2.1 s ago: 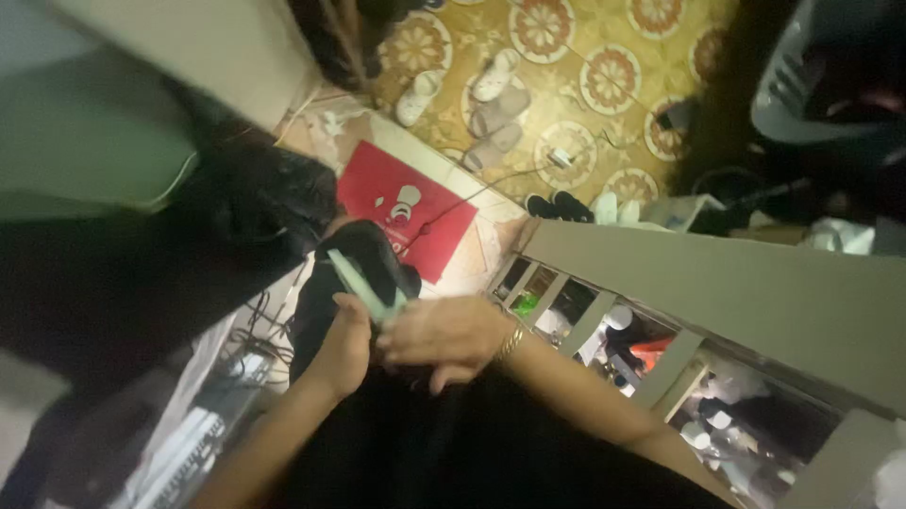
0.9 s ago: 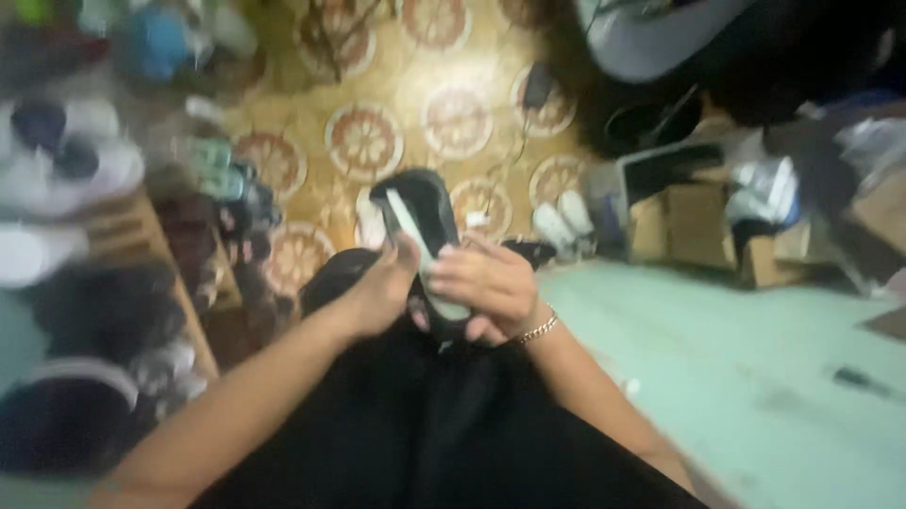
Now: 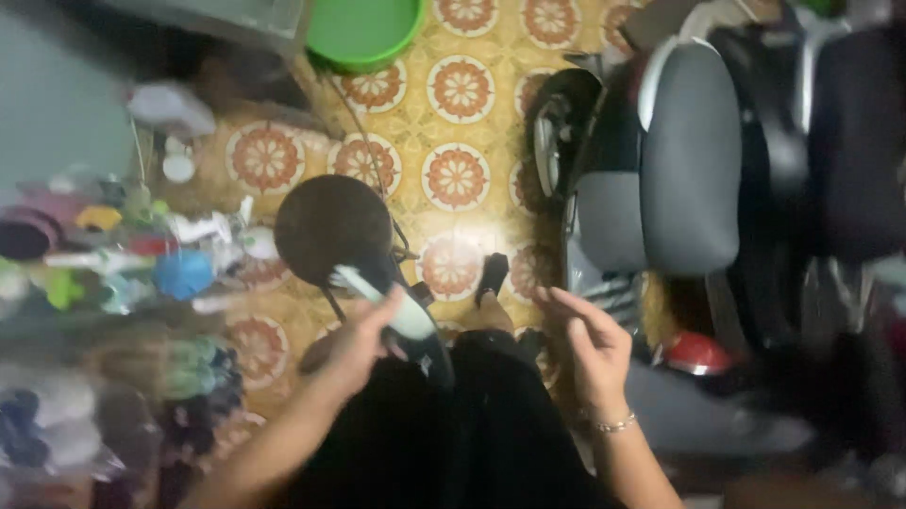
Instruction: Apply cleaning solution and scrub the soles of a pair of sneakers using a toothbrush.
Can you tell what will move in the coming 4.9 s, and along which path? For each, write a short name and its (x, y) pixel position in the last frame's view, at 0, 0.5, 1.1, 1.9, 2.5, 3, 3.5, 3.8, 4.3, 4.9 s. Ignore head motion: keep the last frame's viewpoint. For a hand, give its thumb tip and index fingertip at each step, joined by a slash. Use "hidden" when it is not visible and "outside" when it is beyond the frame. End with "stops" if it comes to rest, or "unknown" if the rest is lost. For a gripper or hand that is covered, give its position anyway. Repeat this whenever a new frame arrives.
black sneaker with white stripe: (396, 314) (401, 224) (251, 40) outside outside outside outside outside outside outside
left hand: (393, 289)/(403, 310) (393, 214)/(402, 220) (299, 27)/(301, 43) outside outside/(179, 5) outside outside outside outside outside/(265, 10)

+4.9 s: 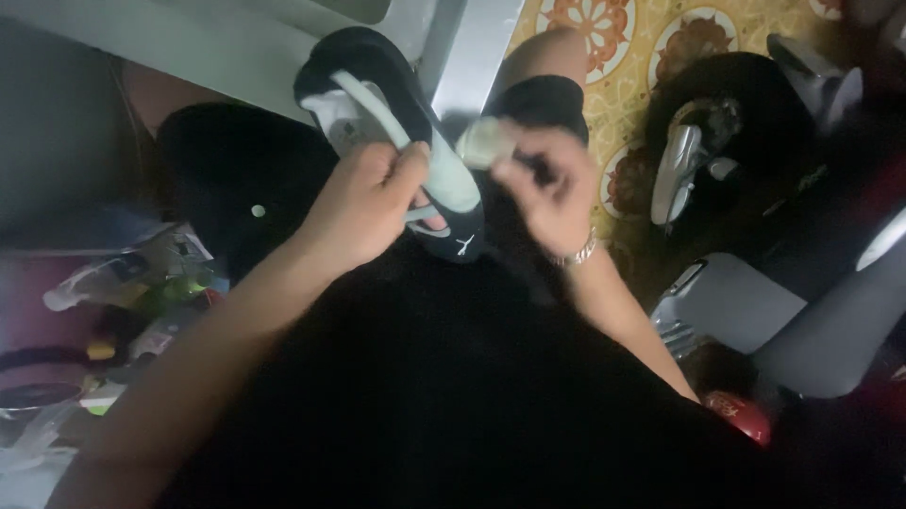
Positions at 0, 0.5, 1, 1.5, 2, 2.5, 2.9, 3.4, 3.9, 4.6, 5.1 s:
black sneaker with white stripe: (396, 141) (396, 144) (394, 162) (397, 167) (401, 181) (387, 179) (394, 186) (386, 177) (381, 185) (387, 176) (367, 156)
small black-handled brush with pale bristles: (503, 148) (509, 191) (503, 180) (489, 238) (517, 193) (482, 227) (502, 198) (481, 238) (496, 233) (484, 200) outside
left hand: (423, 150)/(433, 187) (420, 156)/(433, 198) (418, 170)/(429, 208) (419, 179)/(425, 215) (413, 184)/(421, 216) (436, 201)/(442, 225) (438, 200)/(441, 224) (434, 204)/(438, 228) (431, 205)/(437, 230) (434, 204)/(436, 227) (437, 197)/(438, 203)
right hand: (499, 172)/(514, 149) (508, 195)/(514, 163) (493, 208)/(495, 174) (493, 235)/(495, 200) (501, 222)/(506, 187) (492, 238)/(494, 205) (494, 226)/(497, 194) (488, 248)/(486, 214) (487, 243)/(487, 207) (492, 218)/(492, 186) (675, 22)/outside

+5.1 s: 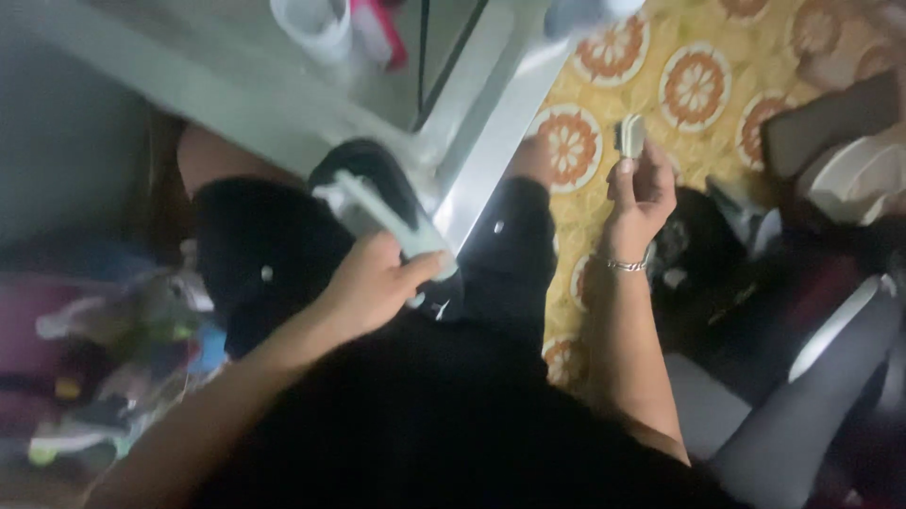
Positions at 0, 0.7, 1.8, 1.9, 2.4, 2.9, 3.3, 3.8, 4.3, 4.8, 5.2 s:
black sneaker with white stripe: (392, 226) (271, 147) (375, 240) (391, 265) (418, 314) (405, 317) (408, 317) (397, 317) (378, 278) (270, 173) (280, 171)
small black-handled brush with pale bristles: (631, 148) outside hidden hidden hidden hidden hidden hidden hidden hidden outside
white squeeze bottle of cleaner: (587, 11) (587, 11) (659, 170) (639, 245) (639, 322) (596, 326) (591, 343) (595, 324) (587, 247) outside (421, 31)
left hand: (444, 264)/(442, 270) (327, 146)/(320, 216) (384, 235)/(398, 282) (398, 260)/(407, 305) (418, 312)/(432, 355) (424, 315)/(419, 362) (430, 318)/(422, 366) (416, 316)/(413, 365) (390, 289)/(400, 326) (297, 182)/(313, 217) (309, 183)/(312, 220)
right hand: (626, 163)/(645, 139) outside (638, 227)/(647, 154) (646, 293)/(657, 198) (679, 359)/(656, 298) (643, 370)/(614, 294) (618, 394)/(607, 316) (623, 366)/(609, 303) (640, 245)/(565, 212) outside (389, 24)/(407, 27)

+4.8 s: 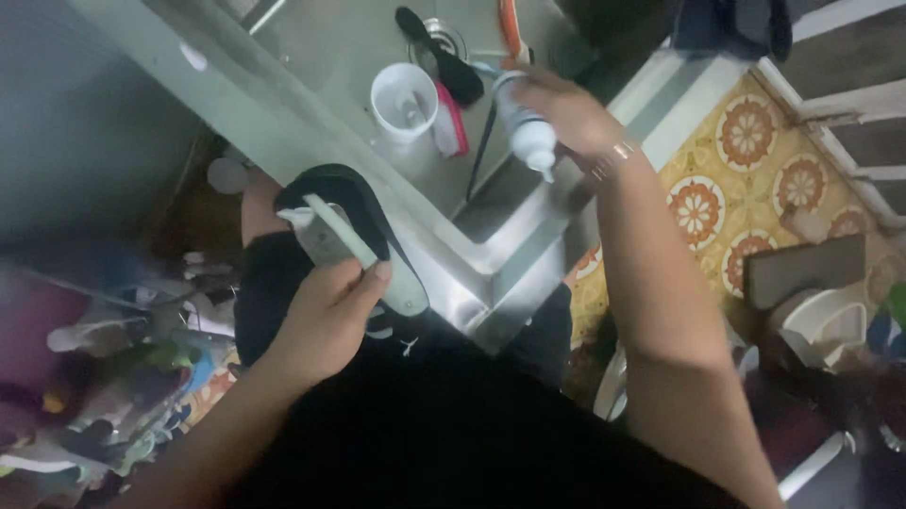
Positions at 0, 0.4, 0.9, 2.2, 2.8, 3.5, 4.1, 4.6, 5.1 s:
black sneaker with white stripe: (362, 254) (358, 243) (352, 250) (429, 364) (429, 370) (422, 366) stops
white squeeze bottle of cleaner: (525, 124) (492, 128) (491, 103) stops
blue and white toothbrush: (486, 69) (486, 69) hidden (553, 399) (559, 413) (554, 414) (561, 412) stops
left hand: (388, 270)/(386, 299) (385, 263)/(375, 294) (385, 266)/(373, 300) (461, 368)/(446, 395) (458, 375)/(450, 399) (452, 376)/(445, 398) stops
right hand: (522, 100)/(509, 87) (467, 122)/(480, 126) (484, 81)/(477, 59) (513, 394)/(527, 387) (504, 408)/(525, 401) (496, 409)/(520, 403) (497, 416)/(523, 405) (492, 414)/(520, 405) (487, 419)/(514, 411)

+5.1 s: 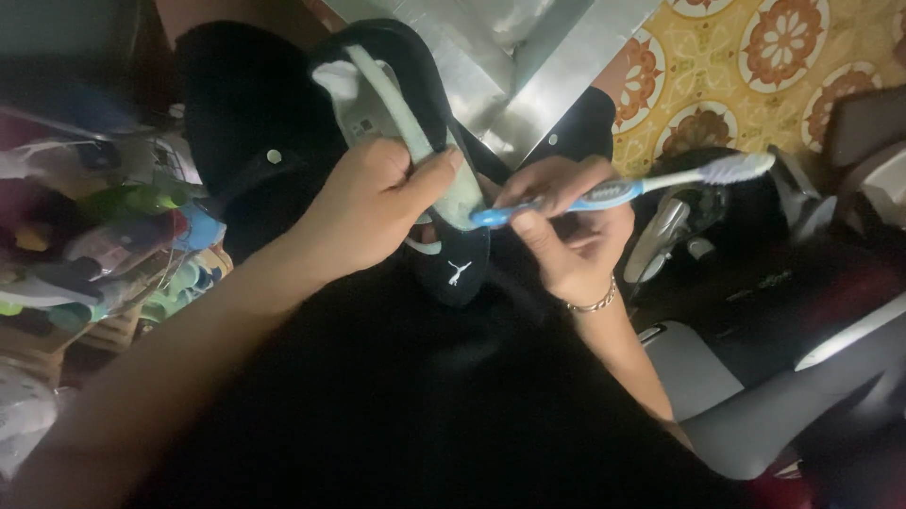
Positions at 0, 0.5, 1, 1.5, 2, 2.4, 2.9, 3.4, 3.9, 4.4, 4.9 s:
black sneaker with white stripe: (413, 153) (414, 152) (413, 152) (413, 152) (413, 153) (413, 156) (292, 24) outside outside outside outside
blue and white toothbrush: (619, 192) (618, 192) (618, 182) (619, 177) (614, 177) (605, 188) outside outside outside outside outside
left hand: (454, 167)/(444, 203) (456, 165)/(450, 201) (453, 165)/(449, 201) (454, 164)/(451, 200) (453, 169)/(441, 206) (450, 170)/(445, 203) (342, 12)/(359, 77) outside/(318, 30) outside/(330, 44) outside/(336, 43) outside/(331, 30)
right hand: (505, 218)/(543, 207) (506, 218)/(544, 209) (515, 213)/(548, 199) (517, 207)/(551, 197) (521, 207)/(552, 196) (524, 202)/(556, 190) outside outside outside unknown

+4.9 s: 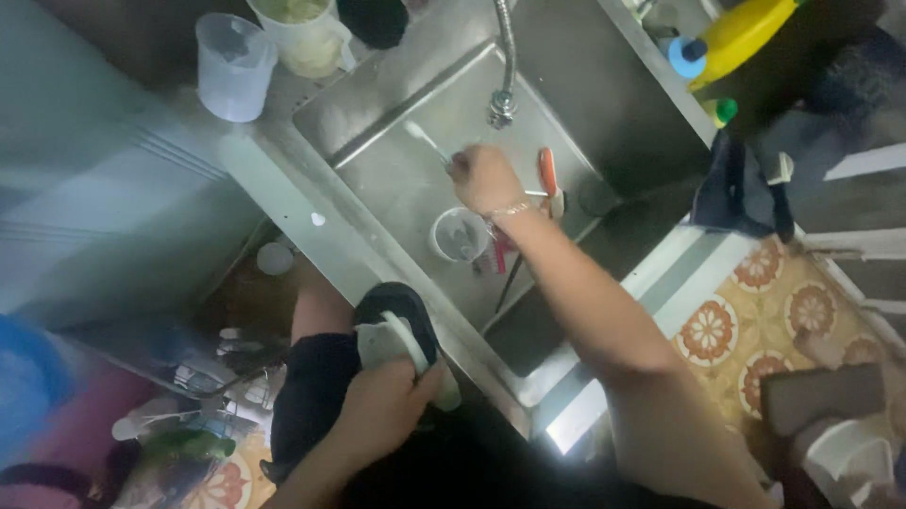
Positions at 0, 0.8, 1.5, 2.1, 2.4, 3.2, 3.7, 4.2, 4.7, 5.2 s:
black sneaker with white stripe: (406, 351) (404, 353) (463, 456) (445, 473) (421, 438) (449, 453) (479, 481) (476, 487) stops
blue and white toothbrush: (450, 163) (519, 191) (553, 461) (632, 298) (527, 162) (609, 327) outside outside stops
left hand: (440, 369)/(422, 397) (435, 372)/(423, 394) (490, 465)/(476, 497) (471, 474)/(468, 494) (445, 444)/(443, 472) (479, 470)/(469, 490) (507, 500)/outside (505, 505)/outside (503, 508)/outside outside
right hand: (457, 163)/(461, 159) (522, 205)/(515, 205) (563, 467)/(560, 455) (606, 306)/(597, 294) (520, 154)/(518, 156) (572, 330)/(578, 323) outside outside stops

